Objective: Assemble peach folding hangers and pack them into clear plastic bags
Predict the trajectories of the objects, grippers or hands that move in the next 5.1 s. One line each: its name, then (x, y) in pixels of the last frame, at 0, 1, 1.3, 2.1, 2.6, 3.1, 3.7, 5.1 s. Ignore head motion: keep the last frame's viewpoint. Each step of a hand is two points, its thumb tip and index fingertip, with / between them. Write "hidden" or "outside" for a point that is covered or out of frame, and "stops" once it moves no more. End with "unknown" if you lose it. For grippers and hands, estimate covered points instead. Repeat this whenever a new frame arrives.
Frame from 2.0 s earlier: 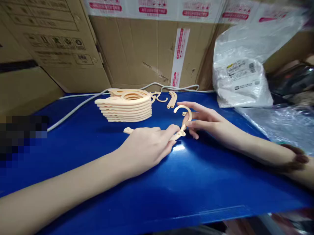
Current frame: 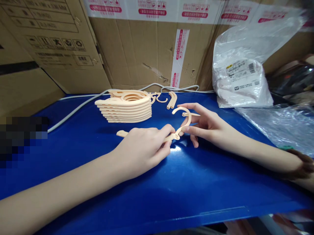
peach folding hanger with hook: (174, 136) (160, 138) (158, 137) (156, 137) (156, 138) (159, 139) (160, 140) (161, 142)
peach hanger arm: (193, 115) (192, 117) (187, 121) (185, 130) (183, 132) (179, 137) (180, 138) (179, 141)
left hand: (168, 141)/(170, 138) (172, 129)/(169, 137) (169, 128)/(166, 137) (169, 130)/(166, 134) (170, 129)/(167, 134) (172, 128)/(171, 134) (173, 129)/(174, 136) (174, 135)/(173, 139)
right hand: (183, 128)/(177, 109) (193, 117)/(194, 118) (190, 122)/(188, 125) (192, 131)/(194, 136) (186, 140)/(185, 141) (183, 143)/(172, 138) (184, 145)/(171, 139) (182, 147)/(171, 143)

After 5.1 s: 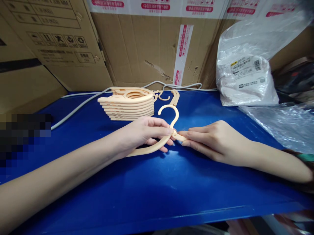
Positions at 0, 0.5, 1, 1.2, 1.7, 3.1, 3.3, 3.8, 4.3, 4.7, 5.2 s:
peach folding hanger with hook: (165, 140) (165, 140) (165, 140) (165, 140) (166, 142) (166, 143) (166, 145) (166, 143) (166, 142) (168, 143) (169, 144)
peach hanger arm: (183, 139) (184, 140) (185, 140) (186, 139) (188, 140) (184, 140) (184, 141) (185, 139) (191, 135) (193, 133) (195, 135)
left hand: (178, 133)/(177, 137) (177, 134)/(176, 138) (176, 134)/(176, 138) (176, 133)/(179, 139) (178, 135)/(182, 140) (183, 134)/(181, 143) (187, 140)/(175, 144) (185, 136)/(178, 144) (180, 130)/(179, 140) (183, 132)/(180, 141) (183, 135)/(180, 144)
right hand: (186, 144)/(174, 140) (187, 146)/(175, 143) (187, 147)/(175, 142) (190, 144)/(176, 140) (189, 145)/(178, 140) (187, 146)/(181, 146) (187, 148)/(179, 145) (187, 147)/(176, 142) (184, 139)/(180, 136) (179, 139)/(182, 137) (177, 142)/(183, 141)

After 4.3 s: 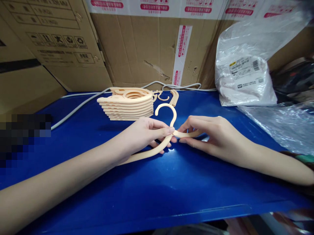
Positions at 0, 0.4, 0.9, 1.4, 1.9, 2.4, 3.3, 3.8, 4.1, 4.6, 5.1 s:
peach folding hanger with hook: (165, 142) (167, 143) (168, 144) (167, 141) (163, 135) (162, 138) (163, 140) stops
peach hanger arm: (190, 134) (192, 133) (193, 135) (193, 136) (192, 131) (187, 134) (187, 137) (187, 135) (188, 138) (186, 139) (185, 138)
left hand: (179, 130)/(178, 140) (182, 132)/(179, 141) (182, 135)/(179, 144) (180, 132)/(181, 143) (177, 125)/(178, 133) (177, 129)/(183, 131) (179, 134)/(181, 138) (177, 133)/(180, 136) (178, 133)/(182, 135) (178, 134)/(178, 137) (177, 133)/(176, 135)
right hand: (183, 138)/(180, 136) (178, 139)/(181, 137) (176, 142)/(182, 141) (181, 141)/(184, 142) (187, 137)/(188, 135) (185, 142)/(187, 141) (186, 145)/(174, 140) stops

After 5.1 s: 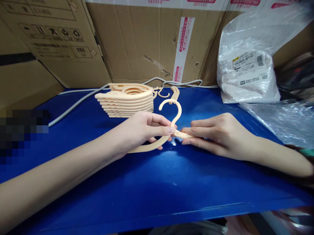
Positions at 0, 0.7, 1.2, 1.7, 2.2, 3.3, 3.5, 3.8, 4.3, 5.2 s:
peach folding hanger with hook: (164, 138) (165, 137) (165, 138) (166, 139) (169, 134) (172, 137) (172, 138) (178, 145) (186, 143) (188, 133)
peach hanger arm: (186, 136) (185, 136) (185, 137) (185, 137) (192, 131) (188, 121) (185, 120) (174, 121) (179, 122) hidden
left hand: (177, 130)/(176, 132) (177, 130)/(177, 130) (177, 131)/(179, 134) (176, 132)/(178, 139) (177, 138)/(168, 139) (178, 143)/(171, 140) (177, 144)/(169, 142) (174, 145)/(179, 142) (177, 149)/(181, 136) (175, 137)/(175, 136)
right hand: (187, 142)/(177, 137) (184, 141)/(181, 143) (184, 142)/(182, 145) (183, 143)/(180, 145) (186, 139)/(190, 135) (190, 127)/(178, 119) (189, 128)/(177, 120) (187, 133)/(178, 132) (189, 126)/(184, 127) (184, 99)/(175, 94)

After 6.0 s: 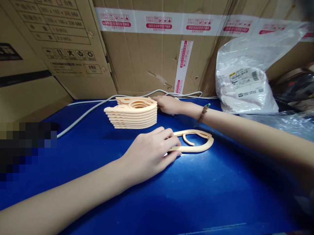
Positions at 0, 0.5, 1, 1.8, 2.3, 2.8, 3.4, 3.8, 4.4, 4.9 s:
bunch of small peach clips: (161, 107) (163, 112) (167, 111) stops
right hand: (156, 106)/(146, 109) (171, 108)/(156, 110) (174, 107)/(160, 111) (145, 104)/(139, 104) (148, 108)/(144, 110) (151, 106)/(149, 107) (153, 106)/(155, 109) (154, 102)/(152, 104) (152, 108)/(148, 107) (149, 105)/(149, 107)

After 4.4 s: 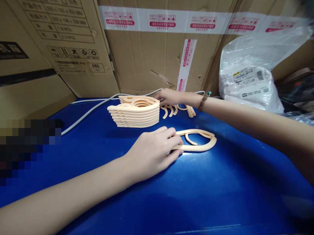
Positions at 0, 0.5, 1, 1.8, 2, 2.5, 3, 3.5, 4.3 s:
peach folding hanger with hook: (194, 145) (195, 145) (195, 146) (194, 134) (194, 134) (194, 134) (190, 148) (187, 145) (197, 132)
small peach hanger clip: hidden hidden (173, 98) (182, 154) (184, 157) (179, 150) (167, 127) (167, 125) (165, 129)
left hand: (181, 149)/(180, 148) (182, 149)/(180, 148) (183, 150)/(182, 149) (182, 126)/(180, 130) (187, 133)/(183, 130) (191, 137)/(183, 123) (163, 129)/(174, 120) (175, 128)/(174, 122) (176, 131)/(174, 131)
right hand: (154, 107)/(151, 106) (152, 104)/(152, 106) (172, 103)/(172, 104) (190, 163)/(186, 159) (191, 170)/(186, 164) (191, 162)/(184, 158) (190, 144)/(190, 143) (189, 148)/(191, 148) (190, 147)/(192, 149)

